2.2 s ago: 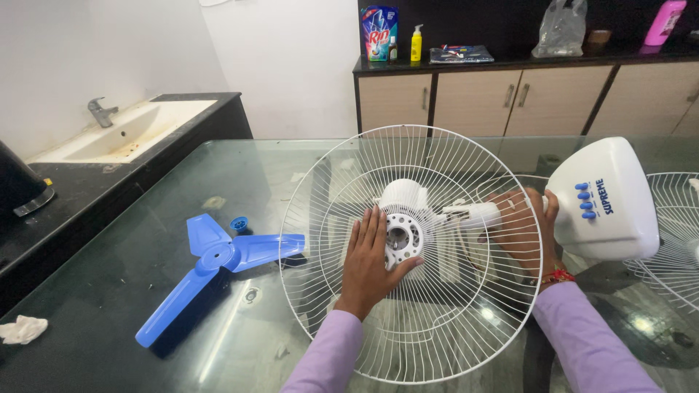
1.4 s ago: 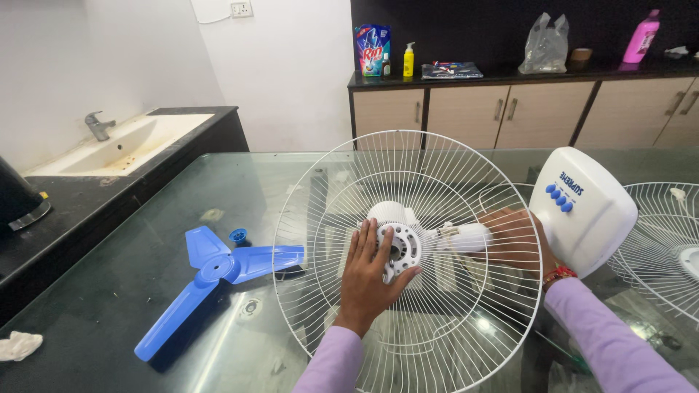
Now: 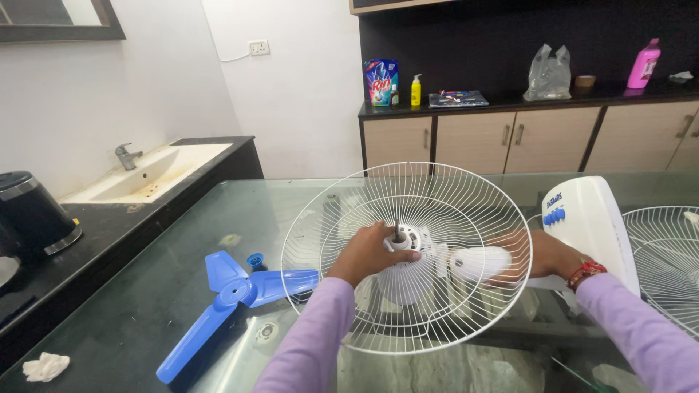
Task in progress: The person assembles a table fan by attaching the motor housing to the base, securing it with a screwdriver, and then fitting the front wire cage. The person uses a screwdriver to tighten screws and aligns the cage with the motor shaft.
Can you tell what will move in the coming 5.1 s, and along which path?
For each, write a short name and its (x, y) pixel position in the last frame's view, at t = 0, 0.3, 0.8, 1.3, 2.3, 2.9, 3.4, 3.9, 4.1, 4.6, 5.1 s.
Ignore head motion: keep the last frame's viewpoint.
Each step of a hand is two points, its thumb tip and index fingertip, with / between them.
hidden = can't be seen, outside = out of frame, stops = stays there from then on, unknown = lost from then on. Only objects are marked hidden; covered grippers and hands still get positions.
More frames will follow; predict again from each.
white plastic lock nut: hidden hidden hidden (363, 210) (397, 234) (398, 234) (394, 234) (391, 233) (392, 236) (395, 236) (398, 236)
left hand: (419, 262)/(397, 238) (419, 263)/(400, 246) (404, 227)/(369, 241) (381, 217)/(361, 209) (411, 253)/(396, 221) (409, 256)/(402, 224) (401, 244)/(378, 213) (390, 245)/(387, 223) (381, 245)/(389, 213) (402, 244)/(386, 216) (396, 255)/(389, 217)
right hand: (494, 281)/(483, 245) (494, 279)/(485, 242) (488, 277)/(482, 236) (483, 279)/(488, 243) (480, 283)/(489, 250) (479, 283)/(488, 250) (479, 283)/(488, 250) (478, 283)/(486, 250) (479, 284)/(485, 251) (548, 224)/(533, 217) (511, 253)/(514, 213)

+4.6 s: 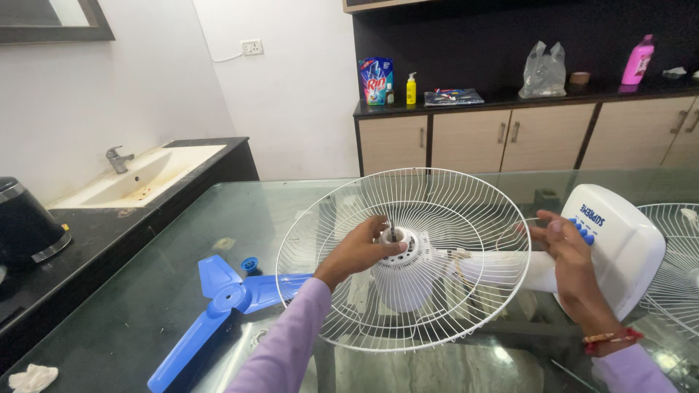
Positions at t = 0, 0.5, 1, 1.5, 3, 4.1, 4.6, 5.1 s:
right hand: (551, 225)/(535, 218) (514, 255)/(516, 214) (511, 243)/(512, 209) stops

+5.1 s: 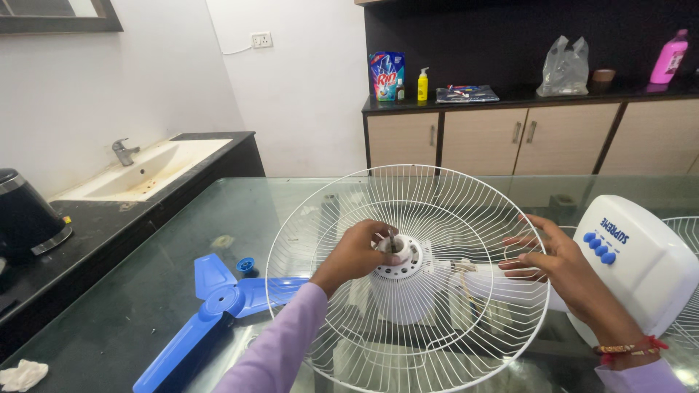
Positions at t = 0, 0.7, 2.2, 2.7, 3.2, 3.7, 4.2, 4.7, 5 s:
left hand: (397, 263)/(394, 234) (400, 257)/(389, 237) (403, 260)/(386, 217) (402, 259)/(394, 235) (412, 252)/(381, 234) (407, 257)/(395, 219) (403, 263)/(383, 240) (401, 257)/(377, 230) (403, 259)/(377, 239)
right hand: (522, 253)/(521, 220) (518, 250)/(518, 219) (518, 241)/(523, 213) (517, 241)/(522, 214) (515, 241)/(521, 213) (521, 242)/(524, 213) (516, 244)/(519, 215) (512, 245)/(516, 216) (511, 244)/(515, 215)

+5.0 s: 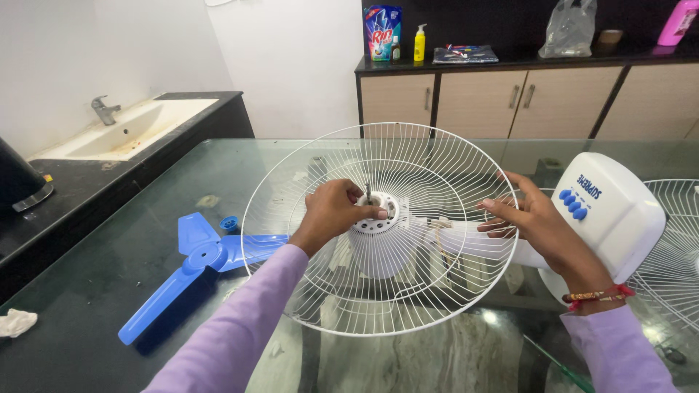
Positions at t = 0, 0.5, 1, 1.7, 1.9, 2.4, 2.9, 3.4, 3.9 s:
left hand: (382, 218)/(359, 199) (369, 216)/(360, 189) (381, 222)/(364, 202) (381, 221)/(356, 202) (378, 222)/(364, 202) (362, 217)/(360, 188) (366, 205)/(346, 193) (383, 221)/(367, 204) (386, 215)/(354, 212)

